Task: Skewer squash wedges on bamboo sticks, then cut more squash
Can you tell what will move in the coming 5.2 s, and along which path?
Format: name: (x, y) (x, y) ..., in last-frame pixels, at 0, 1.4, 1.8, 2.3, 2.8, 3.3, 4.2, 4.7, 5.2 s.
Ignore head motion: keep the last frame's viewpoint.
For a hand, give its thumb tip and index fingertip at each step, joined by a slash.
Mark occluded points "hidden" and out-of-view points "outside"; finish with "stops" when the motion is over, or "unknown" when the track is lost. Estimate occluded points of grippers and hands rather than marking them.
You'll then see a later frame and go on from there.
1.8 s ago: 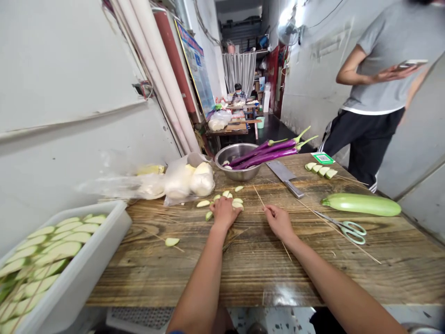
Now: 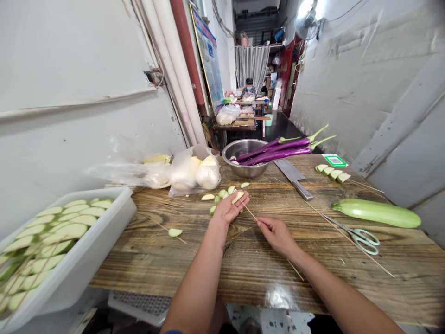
squash wedge: (238, 197) (244, 200) (245, 199) (246, 199) (247, 198) (247, 200) (254, 203) (250, 201) (261, 207)
left hand: (238, 193)/(239, 191) (244, 196)/(247, 194) (245, 196)/(248, 194) (246, 195)/(251, 193) (248, 196)/(252, 194) (248, 194)/(252, 194) (253, 195)/(261, 197) (249, 195)/(253, 195) (260, 200)/(265, 202)
right hand: (258, 223)/(250, 220) (258, 223)/(250, 224) (258, 224)/(253, 228) (257, 225)/(256, 224) (258, 226)/(257, 224) (257, 224)/(254, 227) (261, 217)/(256, 222) (260, 219)/(256, 223) (263, 215)/(258, 219)

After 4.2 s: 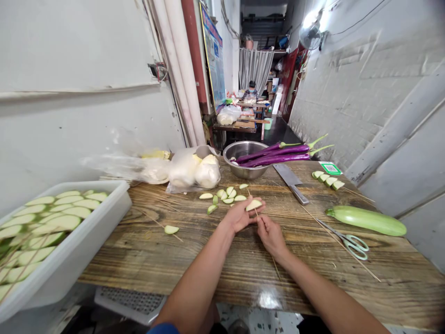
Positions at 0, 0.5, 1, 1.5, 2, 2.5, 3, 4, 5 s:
bamboo skewer: (260, 222) (258, 220) (261, 217) (264, 214) (272, 212) (255, 217) (254, 222) stops
squash wedge: (253, 205) (250, 202) (259, 209) (263, 208) (270, 204) (254, 214) (252, 220) stops
left hand: (253, 197)/(260, 199) (249, 196)/(253, 197) (259, 202)/(264, 204) (259, 200)/(262, 201) (242, 202)/(241, 199) (232, 188)/(232, 187) (228, 191)/(228, 189) stops
right hand: (259, 219)/(254, 223) (258, 221)/(254, 225) (261, 216)/(256, 221) (263, 214)/(259, 218) (271, 210)/(264, 213) (258, 221)/(252, 225) (256, 225)/(250, 229) stops

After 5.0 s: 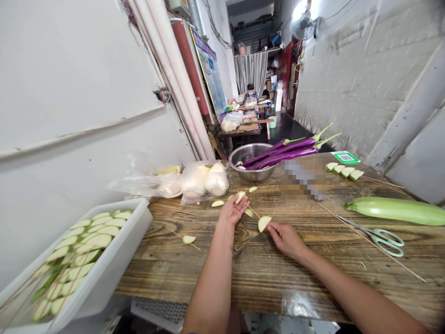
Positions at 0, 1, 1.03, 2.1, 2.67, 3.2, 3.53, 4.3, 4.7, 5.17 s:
bamboo skewer: (266, 225) (267, 225) (267, 225) (268, 224) (269, 222) (283, 207) (281, 208) (269, 222) stops
squash wedge: (264, 223) (265, 223) (265, 223) (266, 221) (267, 218) (282, 203) (280, 204) (265, 220) stops
squash wedge: (241, 197) (243, 198) (243, 198) (247, 199) (258, 202) (280, 195) (277, 197) (260, 213) stops
left hand: (239, 196)/(239, 194) (242, 196)/(243, 195) (242, 196)/(243, 195) (245, 196)/(246, 196) (256, 200)/(258, 201) (241, 201)/(243, 195) (245, 216)/(251, 210) (238, 195)/(239, 195) stops
right hand: (269, 228)/(264, 234) (270, 228)/(265, 234) (270, 228)/(266, 234) (270, 227)/(265, 232) (271, 223)/(266, 228) (283, 209)/(278, 212) (281, 210)/(276, 213) (270, 225)/(266, 230) stops

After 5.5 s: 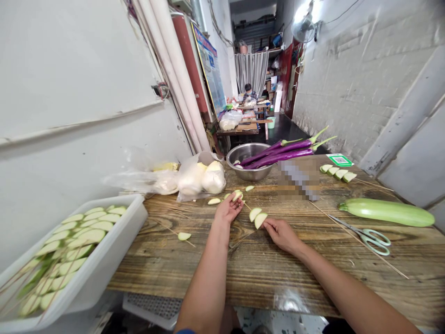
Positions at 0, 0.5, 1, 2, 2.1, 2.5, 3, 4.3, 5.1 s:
bamboo skewer: (264, 222) (265, 222) (265, 221) (265, 221) (265, 222) (265, 221) (266, 220) (275, 210) (272, 209)
squash wedge: (261, 220) (261, 219) (262, 219) (263, 218) (263, 219) (263, 218) (264, 216) (273, 205) (270, 206)
squash wedge: (254, 213) (256, 213) (256, 213) (257, 212) (257, 212) (258, 212) (259, 209) (270, 198) (267, 198)
squash wedge: (237, 195) (240, 196) (241, 195) (244, 197) (244, 197) (246, 197) (251, 200) (268, 193) (264, 192)
left hand: (235, 194)/(236, 194) (237, 195)/(238, 194) (237, 192)/(239, 192) (242, 195)/(242, 193) (243, 195)/(243, 194) (243, 196)/(243, 194) (250, 197)/(250, 197) (245, 201)/(244, 195) (241, 191)/(244, 192)
right hand: (265, 224)/(262, 231) (265, 224)/(262, 231) (265, 223)/(263, 230) (266, 223)/(262, 229) (266, 223)/(262, 229) (267, 223)/(262, 228) (266, 221)/(262, 227) (275, 210)/(270, 214) (272, 212)/(267, 215)

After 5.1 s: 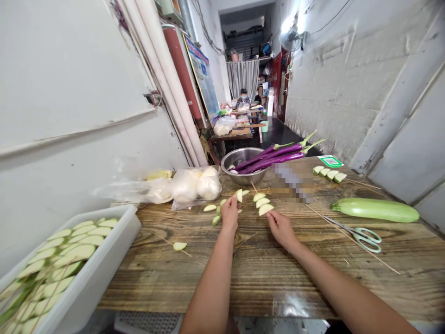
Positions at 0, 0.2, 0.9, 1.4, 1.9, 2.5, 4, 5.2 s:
bamboo skewer: (268, 213) (262, 221) (260, 224) (260, 226) (260, 226) (260, 226) (260, 226) (274, 209)
squash wedge: (266, 210) (259, 217) (257, 221) (257, 224) (257, 224) (257, 223) (257, 223) (272, 203)
squash wedge: (262, 202) (254, 211) (252, 215) (251, 217) (251, 218) (251, 217) (252, 217) (269, 196)
squash wedge: (259, 197) (250, 204) (247, 210) (246, 212) (246, 212) (247, 213) (248, 211) (266, 190)
squash wedge: (239, 195) (237, 196) (234, 197) (233, 199) (233, 199) (233, 200) (242, 201) (265, 184)
left hand: (237, 196)/(240, 197) (234, 195)/(237, 197) (232, 197)/(233, 197) (231, 197)/(232, 198) (231, 198)/(231, 198) (232, 198)/(232, 198) (240, 199)/(241, 199) (208, 198)/(204, 194)
right hand: (268, 216)/(263, 219) (264, 223)/(259, 227) (262, 227)/(257, 231) (261, 229)/(258, 234) (261, 229)/(258, 234) (262, 228)/(259, 234) (261, 228)/(258, 234) (274, 211)/(269, 211)

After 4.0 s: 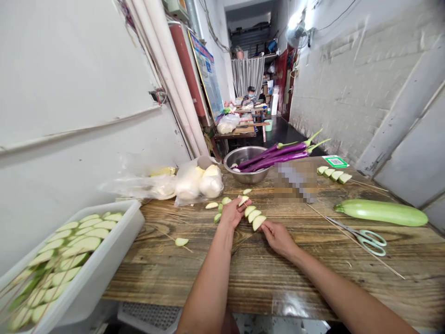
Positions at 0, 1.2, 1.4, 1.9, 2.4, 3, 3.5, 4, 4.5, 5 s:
bamboo skewer: (261, 225) (275, 208) (274, 209) (272, 210) (271, 211) (262, 217) (260, 221) (260, 222) stops
squash wedge: (259, 222) (274, 202) (272, 203) (271, 205) (269, 206) (259, 214) (257, 216) (256, 218) stops
squash wedge: (254, 215) (271, 194) (270, 196) (269, 198) (266, 199) (254, 207) (253, 210) stops
squash wedge: (250, 210) (268, 189) (267, 190) (266, 193) (264, 194) (251, 202) (249, 205) (248, 207) stops
squash wedge: (243, 199) (267, 182) (266, 184) (265, 187) (261, 188) (247, 195) (246, 199) (245, 201) stops
squash wedge: hidden (238, 208) (238, 208) (239, 209) (234, 198) (239, 199) (238, 198) (238, 198) (238, 199) (240, 197)
left hand: (242, 198)/(243, 198) (210, 195)/(206, 191) (199, 198)/(199, 193) (238, 212)/(240, 206) (234, 199)/(234, 196) (250, 196)/(254, 198) (249, 197)/(249, 199) (248, 198)/(248, 199) (250, 198)/(250, 200) (242, 196)/(243, 197)
right hand: (262, 227)/(259, 233) (276, 210)/(270, 210) (274, 210)/(270, 210) (274, 210)/(269, 213) (271, 212)/(266, 214) (262, 220)/(258, 225) (261, 222)/(257, 226) (259, 224)/(256, 229) stops

